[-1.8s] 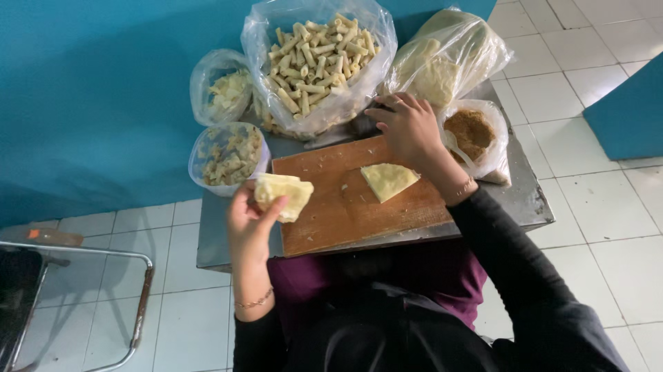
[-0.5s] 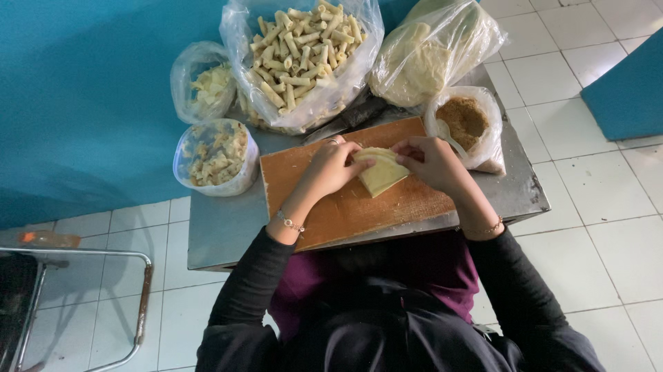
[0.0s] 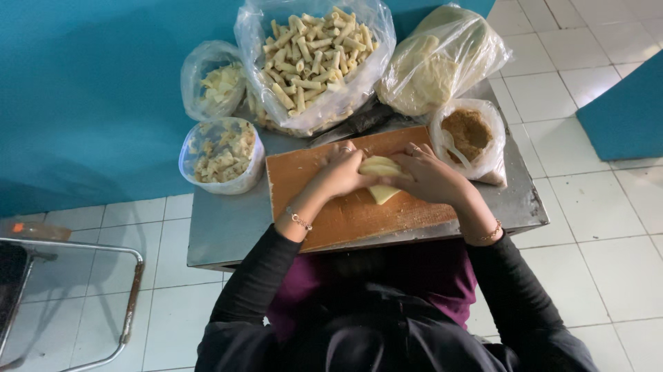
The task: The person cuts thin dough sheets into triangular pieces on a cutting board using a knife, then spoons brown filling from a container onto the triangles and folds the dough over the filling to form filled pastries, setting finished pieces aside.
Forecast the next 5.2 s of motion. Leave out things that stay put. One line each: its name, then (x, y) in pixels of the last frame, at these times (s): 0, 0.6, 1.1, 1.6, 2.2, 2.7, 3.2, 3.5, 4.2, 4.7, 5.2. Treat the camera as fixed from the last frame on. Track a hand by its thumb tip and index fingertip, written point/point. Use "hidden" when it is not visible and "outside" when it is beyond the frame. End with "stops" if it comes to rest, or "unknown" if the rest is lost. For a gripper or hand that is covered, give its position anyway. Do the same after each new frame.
stack of dough triangles: (381, 176) (333, 205) (205, 222) (282, 217) (296, 238) (289, 249) (301, 248) (306, 250) (212, 235) (185, 256) (185, 256)
thin dough triangle: hidden hidden hidden hidden hidden hidden hidden hidden (367, 212) (378, 208) (346, 228)
left hand: (391, 184)/(364, 160) (334, 239)/(329, 196) (213, 221)/(187, 195) (297, 206)/(290, 194) (329, 246)/(318, 212) (322, 252)/(313, 217) (337, 255)/(321, 216) (334, 251)/(321, 220) (219, 239)/(204, 217) (248, 242)/(243, 227) (336, 237)/(335, 221)
right hand: (384, 183)/(385, 162) (351, 208)/(353, 197) (320, 262)/(296, 220) (318, 234)/(322, 213) (338, 243)/(333, 233) (334, 258)/(334, 247) (346, 248)/(345, 241) (347, 243)/(347, 236) (395, 212)/(389, 209) (385, 223)/(386, 218) (353, 252)/(352, 244)

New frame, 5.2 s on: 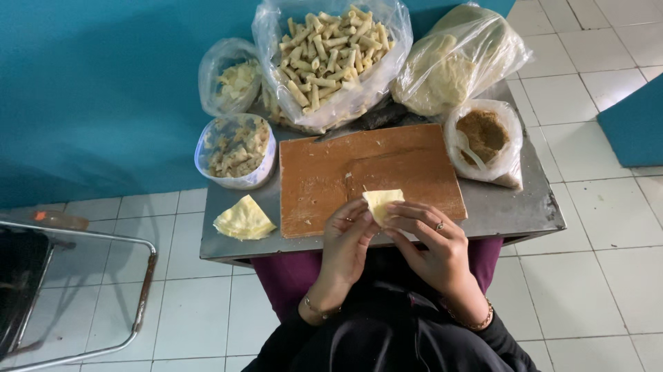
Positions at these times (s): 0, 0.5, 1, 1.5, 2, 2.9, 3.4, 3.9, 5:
stack of dough triangles: (245, 220) (245, 220) (245, 220) (245, 220) (245, 220) (245, 220) (245, 220) (228, 226) (241, 223)
thin dough triangle: (383, 204) (383, 218) (381, 218) (380, 217) (375, 215) (392, 200) (414, 194) stops
thin dough triangle: hidden hidden hidden hidden (356, 217) (351, 218) (350, 218) (350, 211) (366, 206)
left hand: (367, 217)/(366, 200) (380, 232)/(378, 217) (381, 235)/(380, 224) (381, 232)/(379, 225) (337, 218)/(341, 215) (330, 214)/(335, 211) (328, 215)/(330, 212) (224, 215)/(204, 205) (252, 225)/(233, 206)
right hand: (390, 229)/(391, 219) (392, 233)/(396, 221) (396, 232)/(397, 225) (392, 231)/(395, 225) (405, 219)/(400, 213) (397, 221)/(403, 209) (362, 224)/(363, 220) (360, 214)/(369, 201) (373, 218)/(376, 195)

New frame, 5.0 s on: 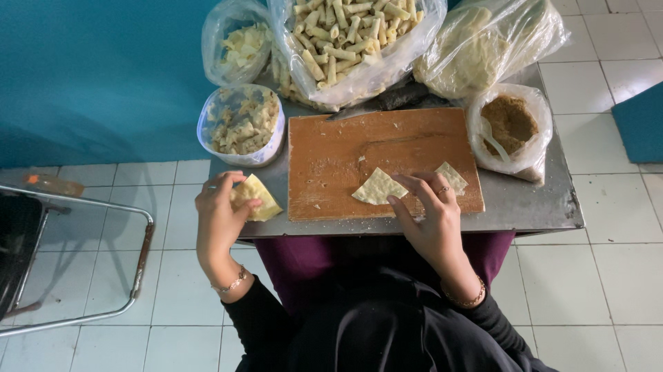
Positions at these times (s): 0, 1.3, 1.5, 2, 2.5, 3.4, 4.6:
stack of dough triangles: (255, 198) (311, 241) (327, 233) (274, 195) (284, 197) stops
thin dough triangle: hidden hidden hidden (399, 204) (409, 182) (426, 191) (420, 193)
left hand: (262, 200)/(242, 179) (276, 241)/(279, 235) (312, 235)/(299, 220) (269, 179)/(248, 171) (357, 189)/(393, 182) (404, 210)/(405, 176) (389, 199)/(406, 184)
right hand: (392, 198)/(398, 175) (344, 248)/(334, 214) (364, 238)/(362, 229) (403, 199)/(402, 185) (407, 218)/(406, 205) (419, 205)/(415, 195) (410, 206)/(410, 199)

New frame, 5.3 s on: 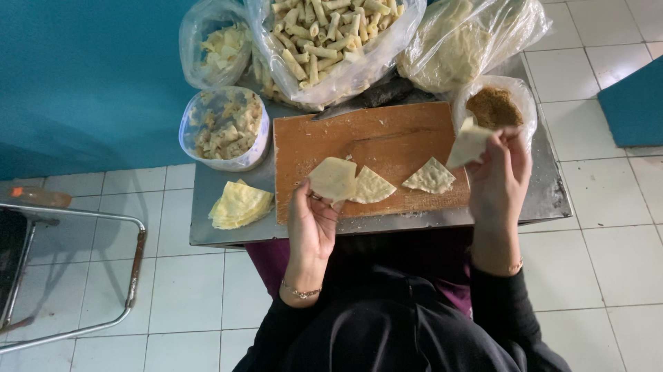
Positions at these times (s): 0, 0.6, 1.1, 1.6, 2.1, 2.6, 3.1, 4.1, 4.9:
stack of dough triangles: (240, 206) (240, 206) (240, 206) (255, 199) (266, 200) (315, 173) (326, 182) (328, 179) (275, 184)
thin dough triangle: (468, 145) (398, 137) (419, 134) stops
thin dough triangle: (333, 179) (335, 177) (329, 152) (349, 139) stops
left hand: (302, 182)/(319, 175) (305, 180)/(318, 170) (232, 178)/(225, 161) (250, 197)/(232, 192) (264, 197)/(252, 191) (327, 198)/(301, 154) (326, 192)/(312, 159) (328, 180)/(315, 178) (259, 183)/(237, 175)
right hand: (486, 141)/(483, 135) (385, 138)/(380, 130) (336, 140)/(341, 133) (349, 127)/(354, 106) (306, 212)/(300, 200) (334, 190)/(329, 179) (352, 166)/(348, 166) (352, 178)/(352, 170) (363, 170)/(360, 168)

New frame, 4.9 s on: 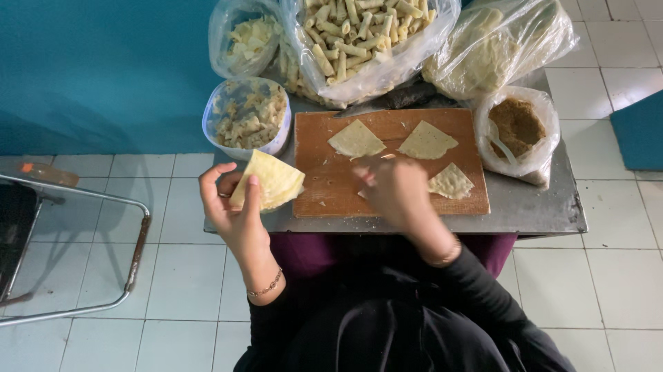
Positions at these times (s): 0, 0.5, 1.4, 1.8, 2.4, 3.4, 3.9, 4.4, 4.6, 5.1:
stack of dough triangles: (269, 181) (266, 186) (274, 195) stops
thin dough triangle: (371, 165) (324, 189) (346, 184) stops
left hand: (255, 177)/(233, 168) (257, 179)/(236, 165) (239, 176)/(234, 168) (260, 170)/(259, 160) (263, 167)/(257, 153) (340, 207)/(339, 191) (340, 207)/(342, 193) (336, 206)/(334, 197) (338, 204)/(336, 196) (341, 205)/(341, 194)
right hand: (365, 174)/(362, 172) (319, 188)/(320, 174) (256, 139)/(266, 129) (257, 153)/(265, 145) (270, 113)/(269, 107) (366, 185)/(344, 165) (353, 202)/(337, 178) (349, 211)/(346, 191) (354, 205)/(354, 183) (268, 147)/(266, 134)

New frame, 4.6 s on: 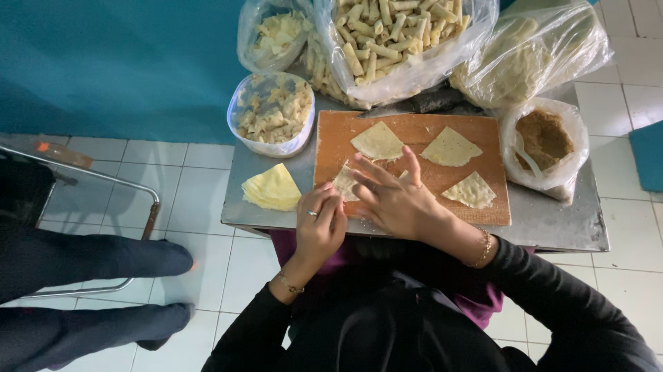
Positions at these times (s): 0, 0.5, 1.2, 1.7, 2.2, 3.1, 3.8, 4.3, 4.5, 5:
left hand: (340, 206)/(339, 196) (344, 206)/(344, 195) (347, 210)/(348, 197) (371, 221)/(372, 202) (400, 220)/(407, 199) (401, 221)/(407, 200) (458, 235)/(464, 207) (456, 232)/(462, 205) stops
right hand: (356, 208)/(358, 185) (273, 140)/(273, 127) (261, 132)/(268, 124) (425, 152)/(413, 127) (427, 211)/(410, 180) (420, 210)/(411, 180) (487, 214)/(495, 178) (477, 217)/(474, 187) (470, 221)/(464, 192) (464, 229)/(460, 205)

